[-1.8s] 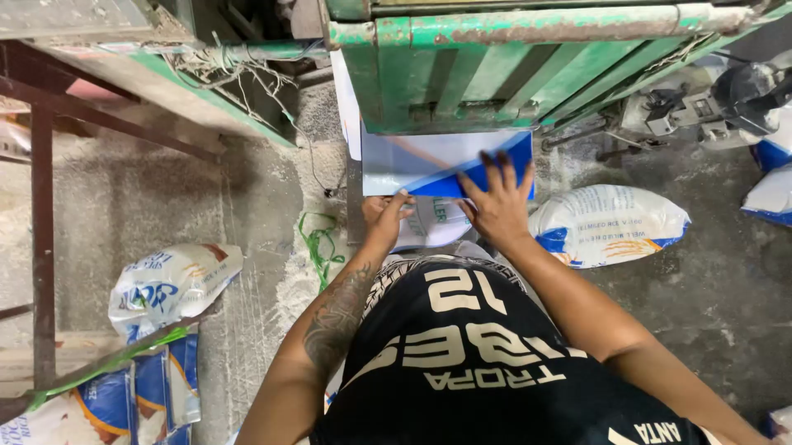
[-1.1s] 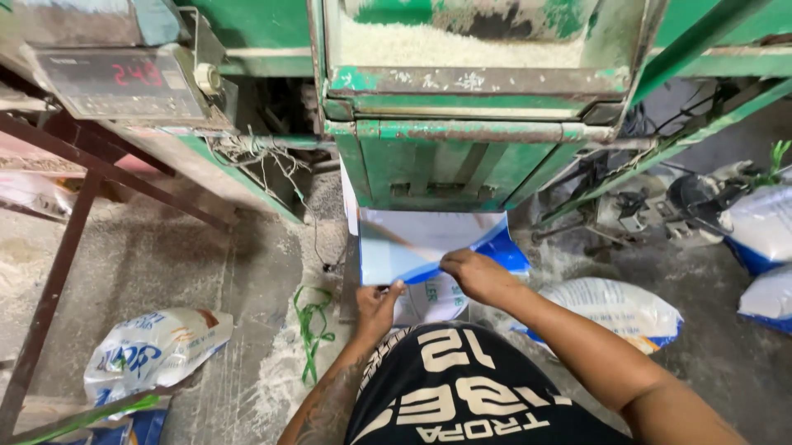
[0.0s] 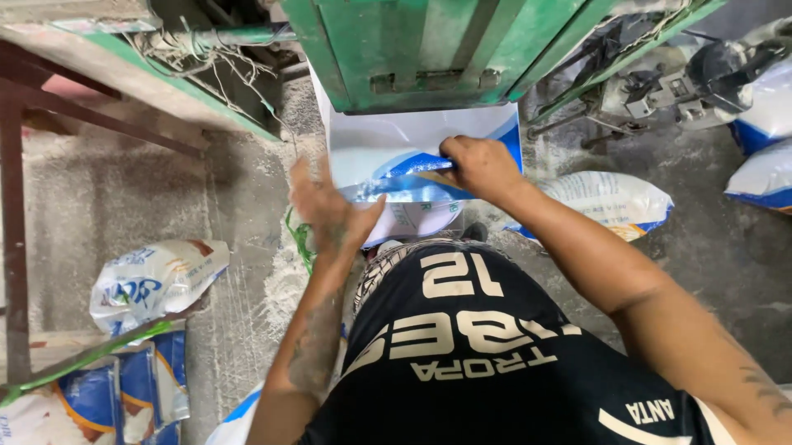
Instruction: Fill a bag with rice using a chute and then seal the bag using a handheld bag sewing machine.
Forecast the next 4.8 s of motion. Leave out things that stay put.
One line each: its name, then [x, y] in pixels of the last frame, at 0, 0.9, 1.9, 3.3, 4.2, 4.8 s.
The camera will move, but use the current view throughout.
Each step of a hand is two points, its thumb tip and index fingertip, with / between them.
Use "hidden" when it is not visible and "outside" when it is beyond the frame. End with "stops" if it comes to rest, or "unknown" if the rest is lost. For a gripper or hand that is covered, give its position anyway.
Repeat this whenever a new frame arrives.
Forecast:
white and blue plastic rice bag: [423, 158] [438, 125] [453, 113] [436, 145] [424, 131] [426, 140]
left hand: [379, 196]/[320, 155] [342, 98]/[345, 100] [366, 105]/[356, 86] [474, 182]/[432, 192] [466, 172]/[443, 155] [466, 173]/[441, 167]
right hand: [439, 171]/[450, 154] [543, 73]/[537, 63] [548, 89]/[546, 84] outside [630, 0]/[635, 9] [634, 9]/[630, 23]

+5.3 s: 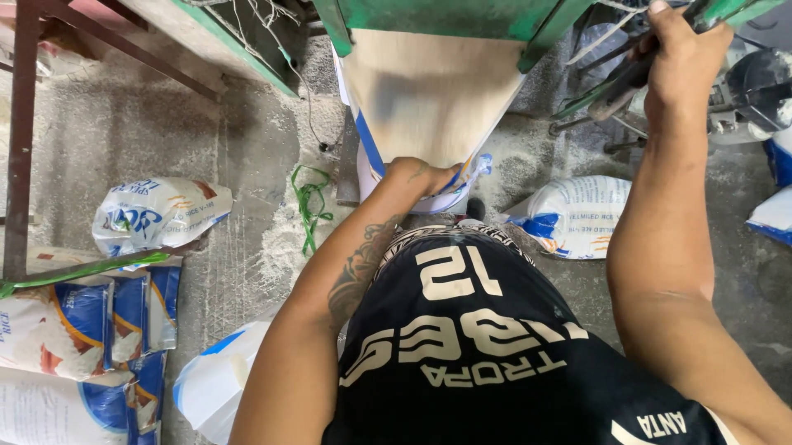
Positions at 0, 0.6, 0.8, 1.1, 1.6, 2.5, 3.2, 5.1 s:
white and blue plastic rice bag: [427, 124] [426, 131] [425, 128] [425, 126] [429, 129] [454, 156] [484, 161] [474, 147]
metal chute lever handle: [637, 68] [690, 20] [705, 6] [648, 111] [717, 6] [707, 13] hidden hidden
left hand: [463, 167]/[433, 162] [460, 176]/[433, 181] [462, 176]/[434, 185] [460, 168]/[432, 182] [460, 174]/[429, 190] [392, 119]/[379, 97] [405, 94]/[388, 93] [376, 308]/[369, 315]

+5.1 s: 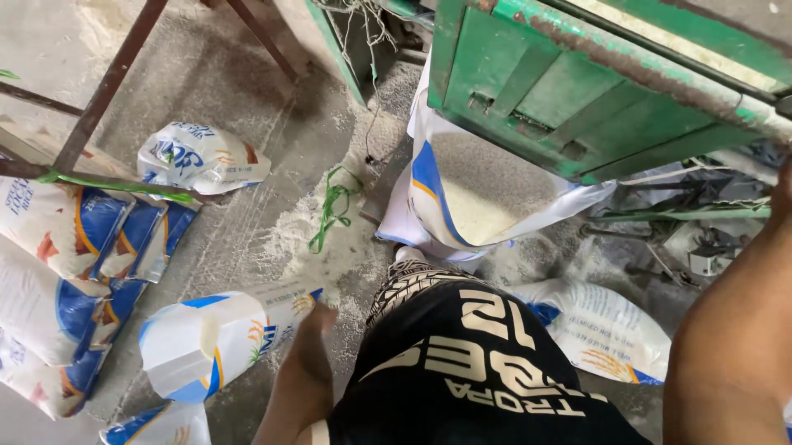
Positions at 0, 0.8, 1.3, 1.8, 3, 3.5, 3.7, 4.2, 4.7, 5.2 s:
white and blue plastic rice bag: [489, 188] [489, 188] [489, 188] [489, 188] [382, 150] [304, 109] stops
metal rice scoop: hidden hidden hidden [336, 9] [446, 158] [506, 197] [514, 195] [493, 193] [538, 208] [571, 224]
left hand: [339, 311]/[330, 315] [366, 224]/[368, 226] [320, 218]/[322, 225] [359, 149]/[354, 136] [385, 157]/[382, 171] [370, 204]/[364, 222] [369, 204]/[363, 221] [374, 208]/[367, 225] [374, 214]/[367, 229] [363, 213]/[354, 228]

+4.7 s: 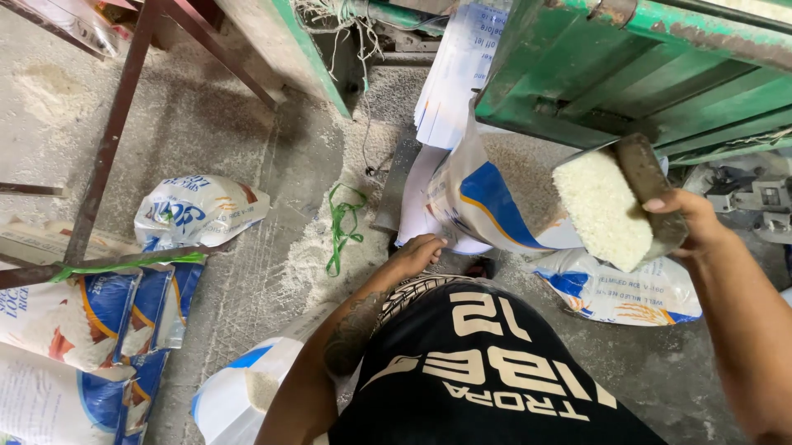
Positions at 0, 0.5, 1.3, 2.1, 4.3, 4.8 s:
metal rice scoop: [619, 204] [678, 218] [724, 240] [682, 230] hidden hidden
left hand: [443, 240]/[436, 255] [429, 241]/[419, 257] [427, 241]/[417, 254] [426, 245]/[410, 259] [376, 249]/[364, 265] [353, 287]/[350, 303]
right hand: [656, 203]/[629, 198] [720, 202]/[680, 211] [772, 221]/[691, 210] [733, 224]/[692, 221] unknown

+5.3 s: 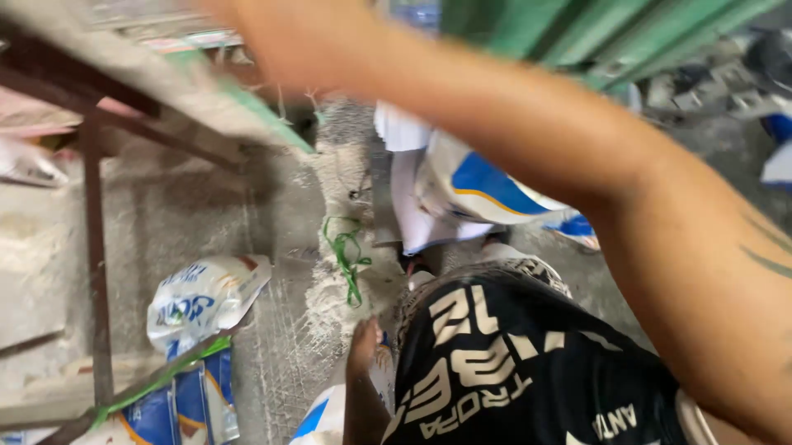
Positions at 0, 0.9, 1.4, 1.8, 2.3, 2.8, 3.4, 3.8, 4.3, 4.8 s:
white and blue plastic rice bag: [489, 183] [489, 183] [489, 183] [489, 183] [489, 183] [546, 189] [537, 192] [531, 195] [532, 212] [521, 221]
left hand: [376, 309]/[378, 326] [396, 117]/[380, 115] [416, 151]/[412, 167] [403, 188]/[406, 198] [444, 166]/[436, 174] [462, 157]/[442, 155] [455, 152]/[443, 156] [431, 190]/[423, 192] [457, 205]/[449, 163] [505, 239]/[492, 240]
right hand: [277, 122]/[214, 42] [714, 104]/[723, 95] unknown

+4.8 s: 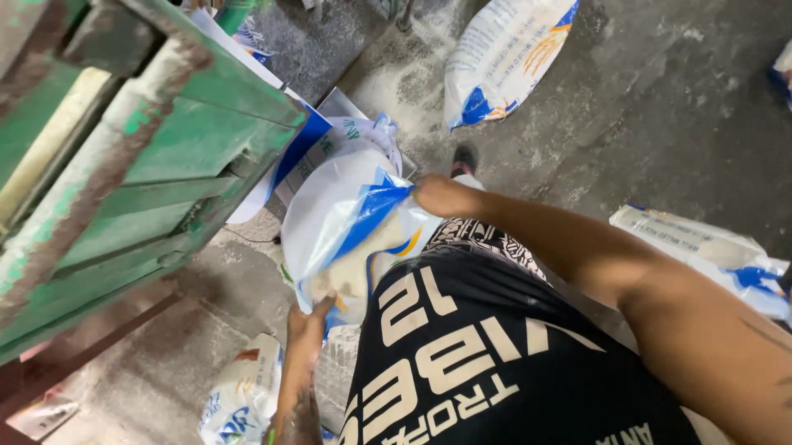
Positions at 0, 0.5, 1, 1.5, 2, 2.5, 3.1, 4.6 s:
white and blue plastic rice bag: [353, 235] [356, 246] [434, 135] [430, 143] [390, 171] [401, 162] [479, 132] [209, 261]
left hand: [327, 297]/[326, 297] [369, 331]/[363, 316] [405, 192]/[412, 194] [373, 218]/[369, 221] [407, 190]/[376, 165] [394, 189]/[368, 186] [449, 173]/[450, 185] [121, 413]/[167, 372]
right hand: [423, 205]/[419, 201] [435, 209]/[425, 195] [475, 108]/[475, 107] [499, 77]/[498, 69] [450, 105]/[448, 101] [439, 95]/[441, 62] [516, 106]/[523, 110] [182, 136]/[205, 110]

